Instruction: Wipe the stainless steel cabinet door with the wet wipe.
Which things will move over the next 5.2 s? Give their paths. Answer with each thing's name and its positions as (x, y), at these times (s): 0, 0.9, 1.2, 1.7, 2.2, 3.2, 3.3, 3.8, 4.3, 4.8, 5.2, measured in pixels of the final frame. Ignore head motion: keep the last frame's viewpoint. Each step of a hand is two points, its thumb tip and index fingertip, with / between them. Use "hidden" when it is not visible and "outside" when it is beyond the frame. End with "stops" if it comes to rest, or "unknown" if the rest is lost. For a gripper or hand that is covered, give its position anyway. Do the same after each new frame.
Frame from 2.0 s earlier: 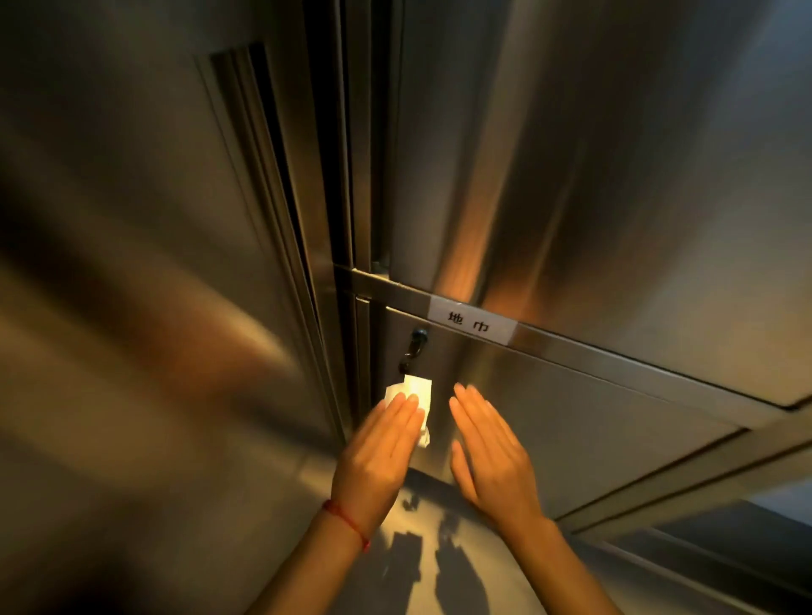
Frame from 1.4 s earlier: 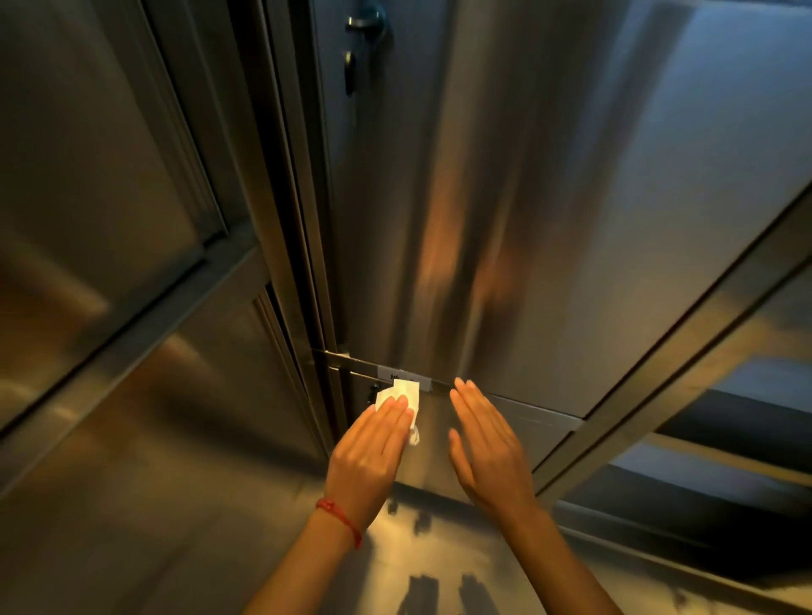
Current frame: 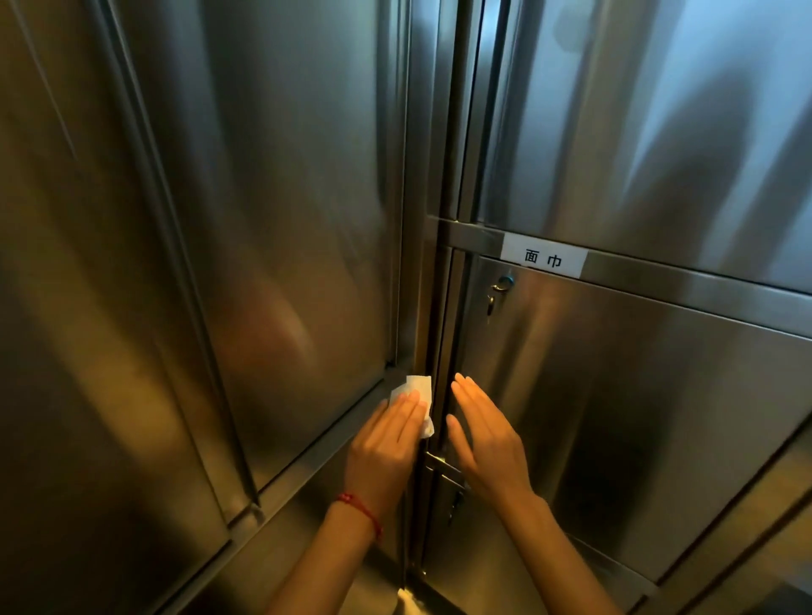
white wet wipe: (415, 399) (322, 490) outside outside hidden hidden hidden hidden hidden hidden hidden
left hand: (419, 453)/(422, 410) (344, 544)/(340, 496) outside outside unknown
right hand: (446, 417)/(452, 382) (384, 491)/(374, 444) (295, 608)/(274, 545) outside unknown

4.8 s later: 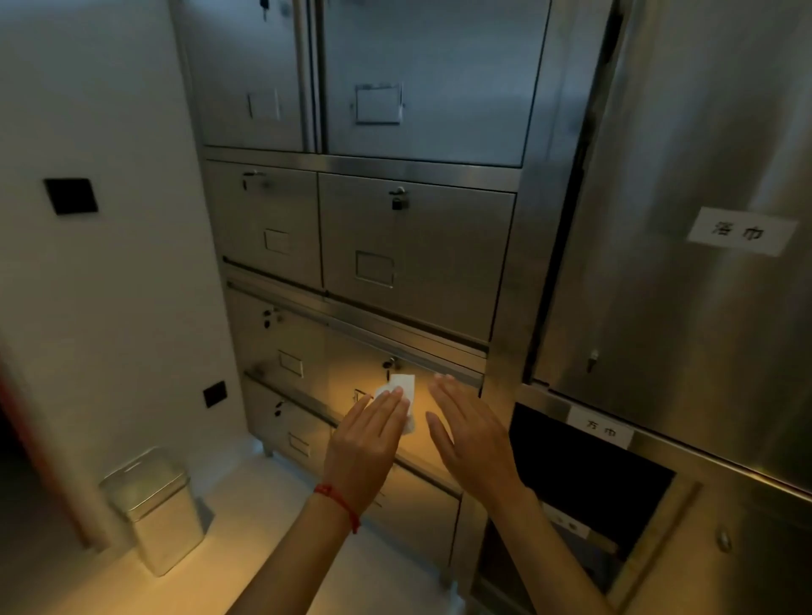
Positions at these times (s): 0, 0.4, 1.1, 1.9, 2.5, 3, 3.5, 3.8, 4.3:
white wet wipe: (397, 397) (339, 339) (276, 283) (291, 224) (297, 211) (304, 213) (304, 204) (304, 199) (306, 181)
left hand: (396, 447)/(402, 407) (338, 379)/(341, 346) (276, 312)/(278, 287) (291, 249)/(292, 226) (296, 232)/(296, 212) (303, 232)/(303, 215) (300, 208)/(304, 201) (298, 199)/(302, 193) (295, 183)/(301, 175)
right hand: (429, 411)/(430, 386) (359, 346)/(365, 333) (295, 290)/(300, 275) (301, 229)/(307, 220) (288, 224)/(298, 204) (306, 224)/(303, 205) (305, 203)/(308, 197) (305, 197)/(309, 192) (309, 181)/(310, 172)

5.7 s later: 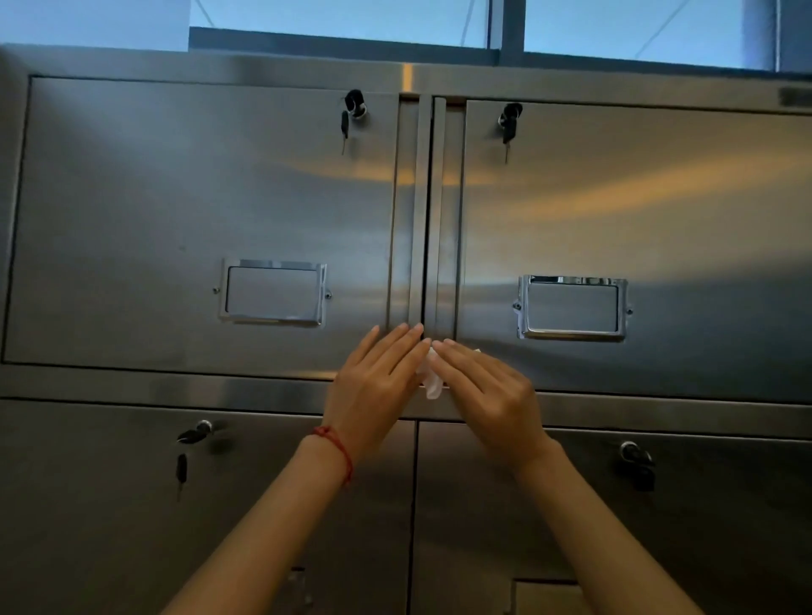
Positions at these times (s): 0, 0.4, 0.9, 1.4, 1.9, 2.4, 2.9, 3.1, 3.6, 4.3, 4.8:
white wet wipe: (438, 368) (437, 367) (438, 338) (439, 305) (438, 265) (445, 240) stops
left hand: (411, 384)/(419, 344) (417, 383)/(423, 350) (419, 350)/(418, 325) (418, 318)/(411, 295) (412, 293)/(404, 266) (412, 269)/(400, 251) (408, 269)/(399, 248) (406, 268)/(398, 248) (400, 271)/(383, 232) stops
right hand: (439, 376)/(432, 352) (429, 376)/(427, 352) (425, 361)/(430, 332) (438, 326)/(442, 300) (442, 282)/(445, 259) (442, 270)/(443, 242) (438, 269)/(437, 243) (435, 282)/(436, 253) (437, 276)/(435, 246) (438, 288)/(435, 255) (442, 281)/(436, 249)

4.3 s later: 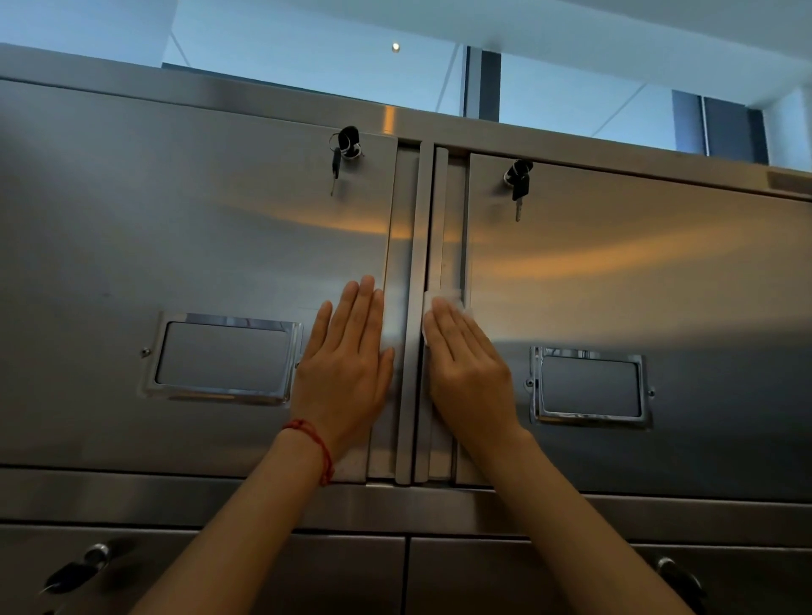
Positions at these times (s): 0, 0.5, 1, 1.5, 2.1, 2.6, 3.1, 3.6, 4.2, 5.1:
white wet wipe: (444, 312) (444, 306) (443, 290) (444, 278) (443, 295) (442, 293) (444, 278) (445, 270) (446, 273) (446, 266)
right hand: (434, 357)/(433, 318) (439, 349)/(435, 311) (441, 335)/(438, 295) (439, 329)/(440, 287) (435, 340)/(435, 303) (440, 338)/(438, 298) (442, 327)/(438, 286) (447, 320)/(440, 279) stops

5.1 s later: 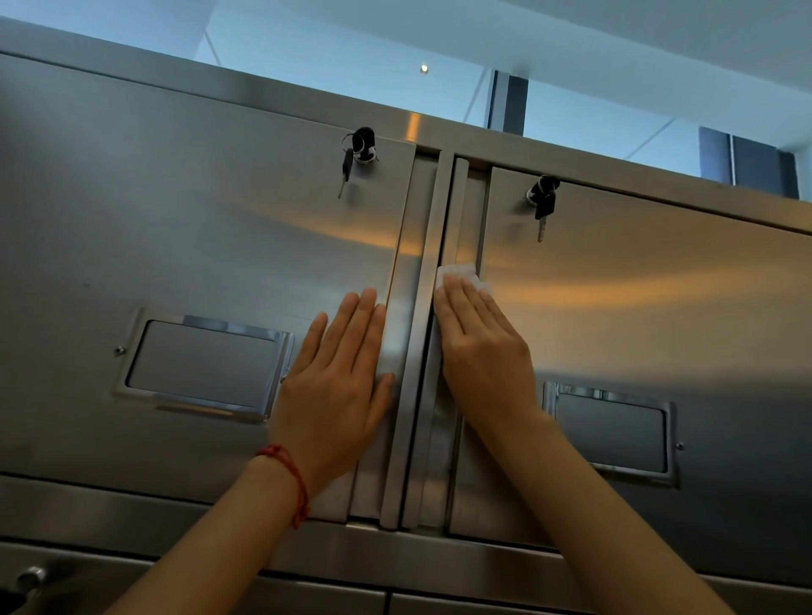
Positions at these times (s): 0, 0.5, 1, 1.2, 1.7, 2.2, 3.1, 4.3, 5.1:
white wet wipe: (457, 284) (461, 272) (461, 261) (462, 267) (461, 266) (463, 250) (464, 241) (467, 216) (468, 215)
right hand: (454, 345)/(452, 295) (458, 332)/(456, 282) (457, 322)/(457, 273) (456, 329)/(455, 280) (459, 325)/(457, 279) (453, 283)/(445, 235) (452, 266)/(446, 217) (471, 258)/(456, 220) (478, 256)/(459, 218)

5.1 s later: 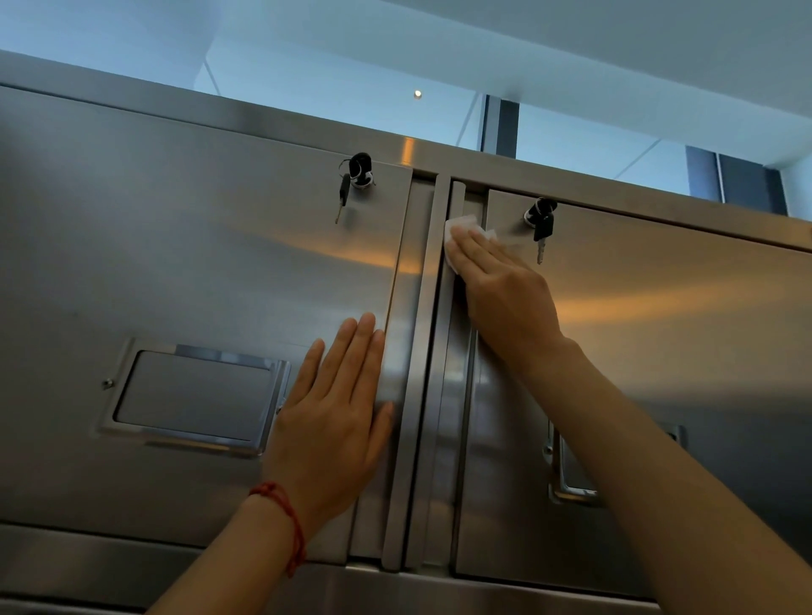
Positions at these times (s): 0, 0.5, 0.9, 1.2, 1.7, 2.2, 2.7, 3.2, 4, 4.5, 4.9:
white wet wipe: (466, 237) (467, 232) (469, 208) (468, 218) (465, 254) (460, 291) (455, 325) (452, 376) (449, 410) (448, 420) (446, 436)
right hand: (477, 278)/(457, 240) (469, 262)/(454, 224) (471, 227)/(452, 187) (469, 241)/(453, 204) (466, 299)/(454, 263) (459, 341)/(451, 301) (455, 385)/(446, 340) (451, 427)/(441, 380) (443, 463)/(437, 420) (443, 477)/(435, 431) (436, 493)/(430, 447)

